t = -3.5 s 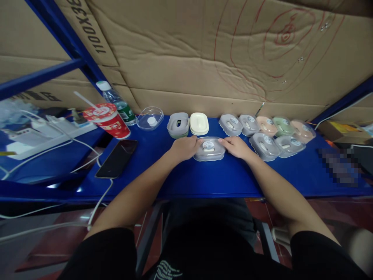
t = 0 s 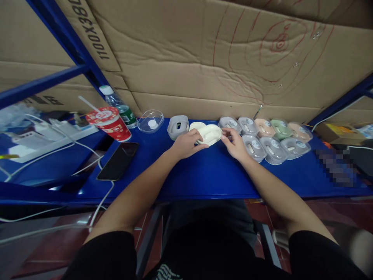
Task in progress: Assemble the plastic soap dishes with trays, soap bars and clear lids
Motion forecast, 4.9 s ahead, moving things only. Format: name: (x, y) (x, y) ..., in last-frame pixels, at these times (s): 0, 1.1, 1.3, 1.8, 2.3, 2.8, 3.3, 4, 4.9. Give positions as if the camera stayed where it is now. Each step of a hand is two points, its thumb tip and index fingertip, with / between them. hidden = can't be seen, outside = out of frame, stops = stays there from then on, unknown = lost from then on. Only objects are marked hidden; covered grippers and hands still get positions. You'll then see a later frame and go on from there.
gray slotted soap tray: (178, 126) (183, 115) (193, 110) (204, 154) (203, 157) (203, 156) (204, 155) stops
cream soap dish base: (209, 135) (204, 156) (205, 157) (205, 157) hidden hidden hidden hidden hidden
clear lid with round sticker: (150, 120) (150, 120) (150, 120) (150, 120) (150, 120) (152, 119) (161, 105) (207, 150) (207, 150)
left hand: (204, 143)/(201, 141) (180, 126)/(176, 120) (187, 124)/(181, 118) (196, 140)/(192, 143) (193, 136)/(186, 142) (154, 131)/(154, 130) (159, 110)/(151, 104) (200, 136)/(199, 141) (203, 143)/(196, 146)
right hand: (220, 136)/(220, 129) (209, 154)/(205, 144) (213, 146)/(217, 124) (212, 153)/(224, 158) (211, 154)/(223, 160) (212, 155)/(223, 159) (214, 147)/(218, 147) (212, 168)/(206, 138) (212, 166)/(207, 138)

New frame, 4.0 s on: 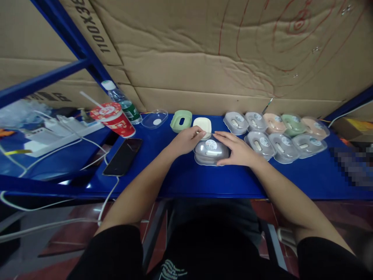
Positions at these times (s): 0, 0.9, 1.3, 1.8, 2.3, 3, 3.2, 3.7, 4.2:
gray slotted soap tray: (211, 154) (211, 151) (213, 148) (212, 148) (218, 146) (221, 144) (221, 142) (220, 141) (218, 140)
clear lid with round sticker: (211, 148) (211, 147) (213, 144) (212, 144) (219, 143) (221, 141) (221, 138) (220, 138) (218, 137)
left hand: (205, 133)/(203, 137) (207, 140)/(200, 143) (209, 141)/(202, 139) (209, 141)/(205, 137) (212, 151)/(213, 137) (213, 152)/(218, 138) (214, 151)/(217, 138) (216, 151)/(216, 133) (216, 149)/(212, 132)
right hand: (216, 167)/(211, 135) (216, 164)/(212, 135) (219, 155)/(219, 129) (216, 152)/(215, 131) (227, 136)/(223, 129) (222, 139)/(225, 123) (220, 136)/(226, 123) (222, 138)/(221, 129) (217, 141)/(220, 127)

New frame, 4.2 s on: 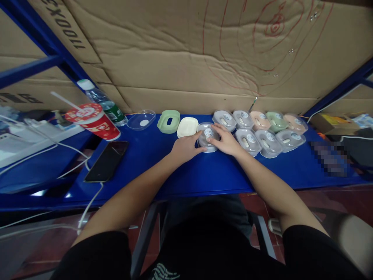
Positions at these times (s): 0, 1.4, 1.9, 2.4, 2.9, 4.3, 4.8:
gray slotted soap tray: (207, 139) (206, 124) stops
green slotted soap tray: (169, 121) (169, 121) (169, 121) (166, 119) (182, 125) (200, 150) (200, 150)
cream soap dish base: (187, 128) (185, 128) (187, 142) (196, 151) (200, 151) hidden hidden
clear lid with round sticker: (207, 136) (206, 122) stops
clear lid with round sticker: (142, 120) (142, 120) (142, 120) (142, 120) (142, 120) (142, 120) (185, 114)
left hand: (206, 149)/(202, 131) (196, 142)/(192, 133) (196, 149)/(190, 148) (181, 131)/(177, 125) (174, 126)/(173, 122) (156, 129)/(150, 126) (181, 122)/(177, 111)
right hand: (207, 140)/(209, 126) (209, 142)/(201, 134) (204, 152)/(195, 140) (201, 161)/(197, 158) (204, 150)/(201, 131) (208, 162)/(205, 136) (209, 145)/(216, 114)

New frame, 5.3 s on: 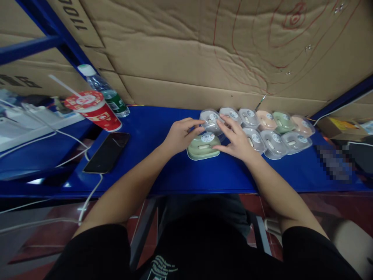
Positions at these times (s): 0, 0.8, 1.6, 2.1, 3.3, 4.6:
clear lid with round sticker: (203, 139) (203, 144) (204, 143) (204, 142) (204, 142) (214, 133)
left hand: (204, 127)/(205, 123) (202, 138)/(194, 139) (199, 135)/(199, 136) (202, 137)/(201, 132) (202, 137)/(201, 131) (206, 141)/(207, 126)
right hand: (211, 148)/(212, 118) (208, 159)/(206, 132) (207, 159)/(203, 132) (208, 160)/(204, 130) (209, 160)/(205, 129) (224, 144)/(220, 126)

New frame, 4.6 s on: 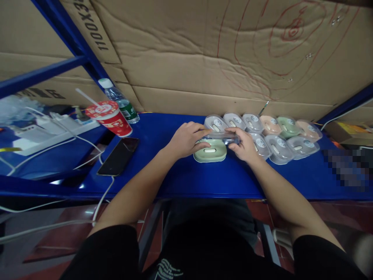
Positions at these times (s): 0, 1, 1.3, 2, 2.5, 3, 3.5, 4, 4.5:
green slotted soap tray: (210, 151) (209, 150) (210, 151) (210, 147) (209, 146) (210, 143) (218, 129) (212, 138) (180, 119)
cream soap dish base: hidden hidden hidden hidden hidden (211, 154) (210, 146) (210, 154) (206, 158)
clear lid with round sticker: (219, 138) (163, 119) (158, 118) (147, 121) stops
left hand: (211, 146)/(211, 132) (170, 125)/(163, 121) (165, 126)/(160, 125) (187, 122)/(182, 117) (201, 157)/(208, 136) (201, 158)/(205, 123) (202, 154)/(205, 134) (196, 141)/(196, 130) (175, 118)/(167, 129)
right hand: (228, 149)/(224, 131) (213, 153)/(211, 138) (212, 163)/(208, 141) (212, 163)/(209, 136) (209, 160)/(210, 137) (212, 148)/(215, 135) (228, 137)/(222, 130) (216, 148)/(217, 132) (211, 169)/(203, 148)

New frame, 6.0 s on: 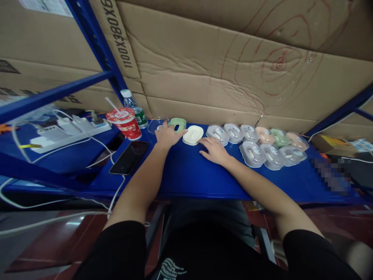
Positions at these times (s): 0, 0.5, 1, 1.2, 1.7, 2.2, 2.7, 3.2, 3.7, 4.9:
clear lid with round sticker: (217, 133) (217, 133) (215, 132) (214, 131) (215, 135) (224, 127) (202, 126) (162, 125) stops
left hand: (185, 130)/(173, 128) (192, 143)/(180, 129) (186, 126)/(175, 123) (180, 123)/(172, 124) (181, 127)/(173, 125) (186, 128)/(177, 124) (185, 125)/(184, 126) (155, 125)/(150, 124) (167, 130)/(165, 125) (167, 129)/(163, 126)
right hand: (200, 150)/(196, 141) (214, 146)/(213, 135) (215, 143)/(213, 134) (212, 144)/(212, 134) (211, 146)/(215, 133) (221, 136)/(224, 125) (221, 140)/(220, 127) (214, 144)/(214, 135) stops

